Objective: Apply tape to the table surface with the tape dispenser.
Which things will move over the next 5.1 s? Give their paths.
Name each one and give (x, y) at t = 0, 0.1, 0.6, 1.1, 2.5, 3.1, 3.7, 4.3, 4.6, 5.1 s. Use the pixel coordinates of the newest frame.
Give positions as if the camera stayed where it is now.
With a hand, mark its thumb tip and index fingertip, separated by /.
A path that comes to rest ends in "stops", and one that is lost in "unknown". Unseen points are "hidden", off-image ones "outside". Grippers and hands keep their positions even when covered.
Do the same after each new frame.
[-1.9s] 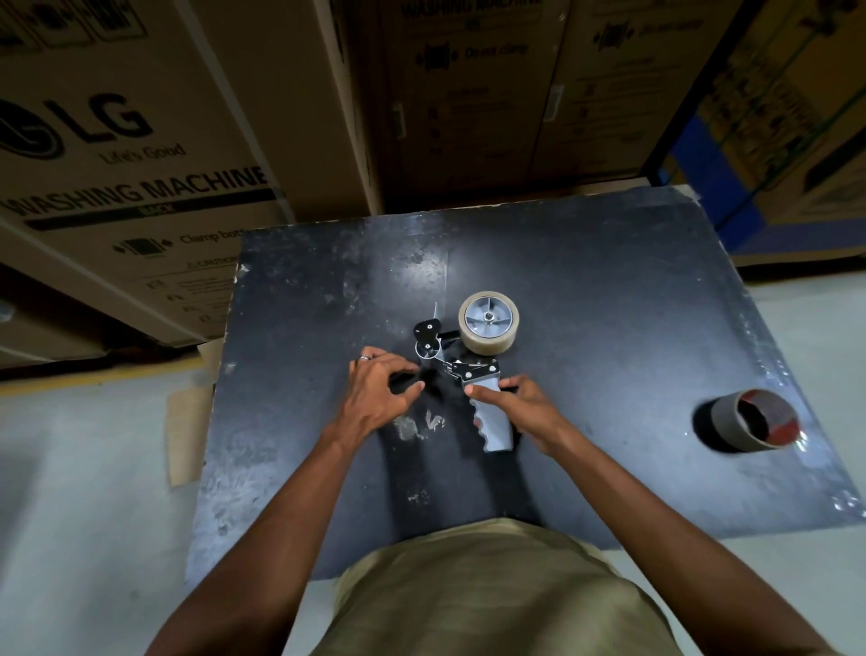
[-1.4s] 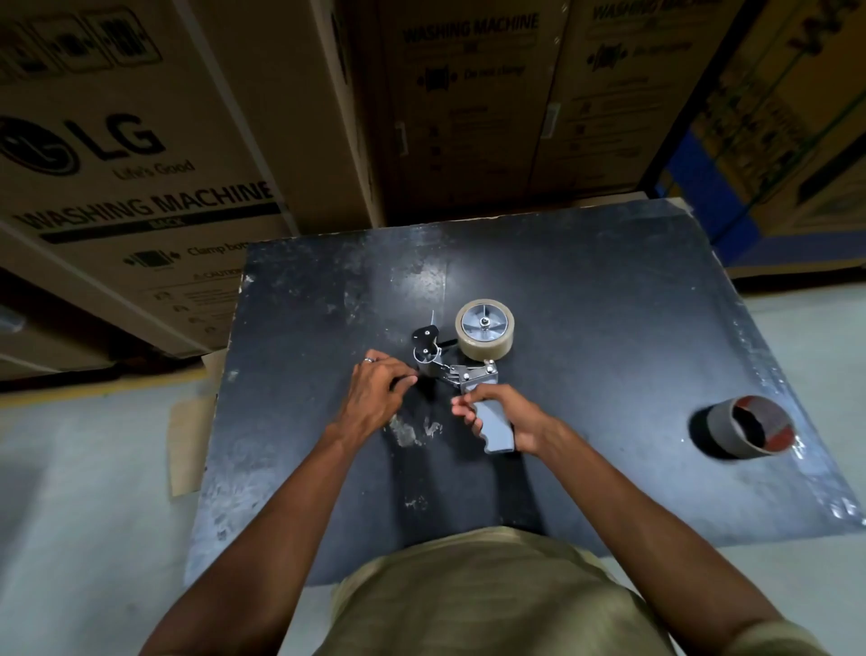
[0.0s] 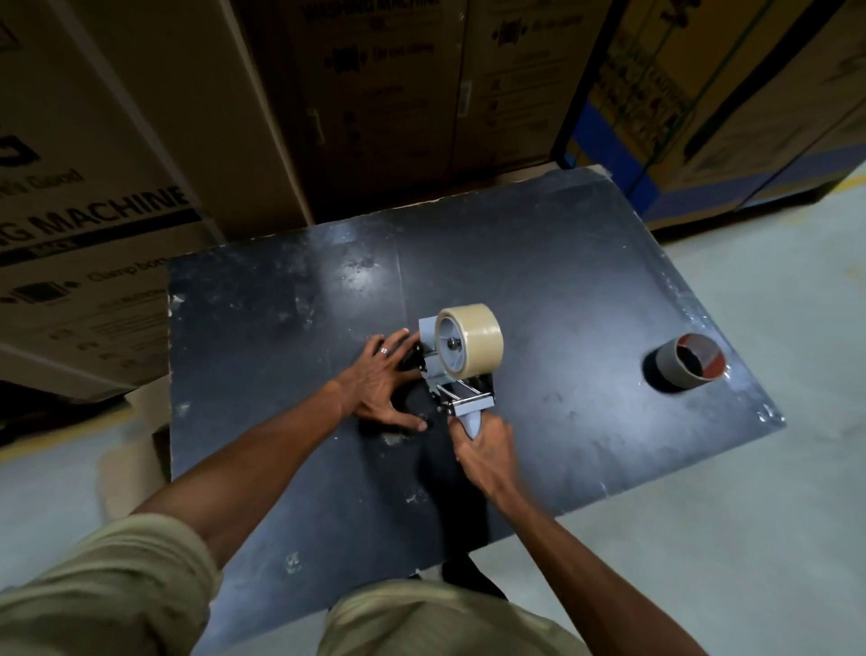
tape dispenser with tan tape roll: (460, 368) (459, 370) (453, 384) (454, 401) (477, 463) (480, 471) (500, 517) (516, 554) (522, 579) (523, 585)
left hand: (426, 424)/(433, 366) (424, 427)/(431, 367) (423, 428)/(439, 359) (423, 430)/(435, 359) (434, 502)/(443, 407) (440, 540)/(445, 428) (447, 567)/(454, 457) (445, 581)/(463, 488) (449, 593)/(469, 509) (455, 580)/(467, 507)
right hand: (452, 417)/(464, 437) (453, 421)/(465, 438) (456, 435)/(468, 441) (456, 451)/(469, 464) (477, 524)/(488, 532) (482, 534)/(492, 537) (502, 583)/(515, 604) (517, 624)/(530, 652) (521, 647)/outside (519, 650)/outside

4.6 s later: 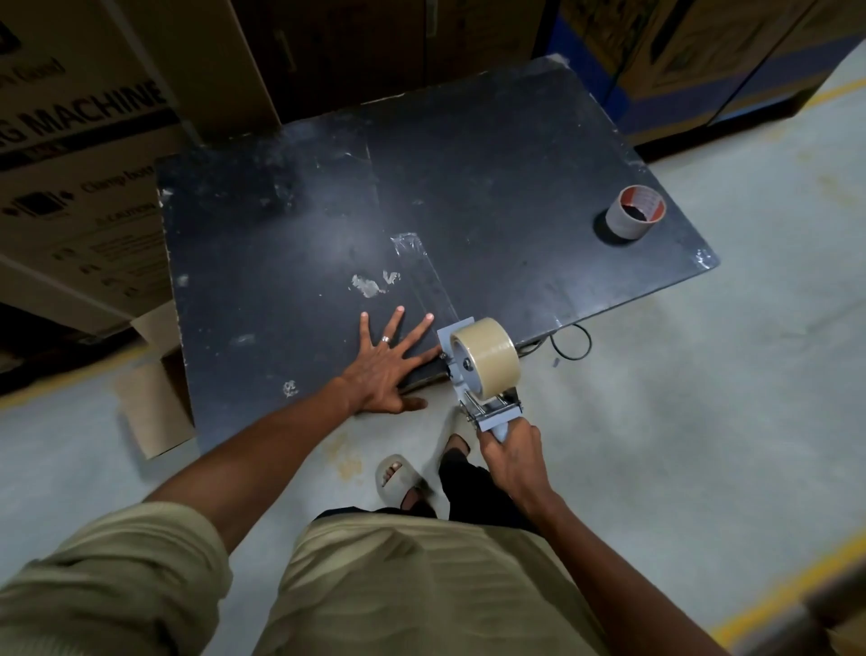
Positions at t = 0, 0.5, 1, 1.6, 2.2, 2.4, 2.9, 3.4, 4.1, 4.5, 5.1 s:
tape dispenser with tan tape roll: (483, 380) (483, 384) (486, 391) (488, 399) (533, 418) (514, 415) (526, 404) (538, 359) (501, 311) (492, 304) (488, 300)
left hand: (425, 406)/(439, 341) (430, 399)/(438, 340) (417, 388)/(444, 338) (417, 387)/(444, 337) (415, 390)/(445, 339) (416, 390)/(446, 338) (435, 400)/(442, 336) (460, 350)/(456, 306) (426, 303)/(417, 289) (426, 302)/(423, 263) (424, 298)/(419, 284)
right hand: (484, 432)/(491, 447) (483, 436)/(482, 441) (490, 451)/(484, 452) (491, 461)/(489, 462) (530, 467)/(529, 480) (515, 472)/(515, 480) (516, 467)/(526, 471) (525, 404)/(536, 410) (492, 356)/(502, 363) (486, 352)/(496, 359) (481, 345)/(489, 352)

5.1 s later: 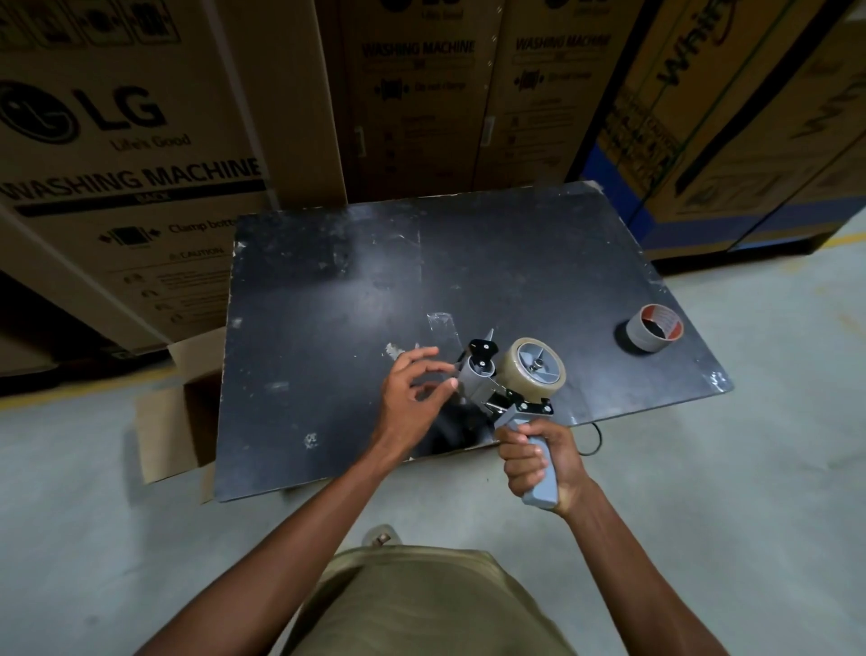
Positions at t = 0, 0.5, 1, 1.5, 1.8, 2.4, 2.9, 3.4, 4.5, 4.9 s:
tape dispenser with tan tape roll: (514, 394) (510, 396) (508, 398) (498, 395) (497, 394) (475, 407) (440, 417) (458, 375) (548, 299) (553, 289)
left hand: (455, 381)/(453, 367) (456, 391)/(439, 376) (445, 396)/(444, 379) (433, 383)/(434, 372) (429, 379)/(432, 368) (405, 359)/(425, 340) (400, 341)/(407, 338) (415, 329)/(425, 319) (465, 344)/(444, 327) (457, 350)/(437, 325)
right hand: (502, 434)/(509, 443) (501, 439)/(508, 447) (499, 442)/(505, 449) (496, 436)/(503, 449) (497, 437)/(503, 451) (481, 458)/(498, 474) (454, 478)/(472, 499) (466, 426)/(481, 443) (551, 328)/(561, 336) (547, 312)/(556, 317)

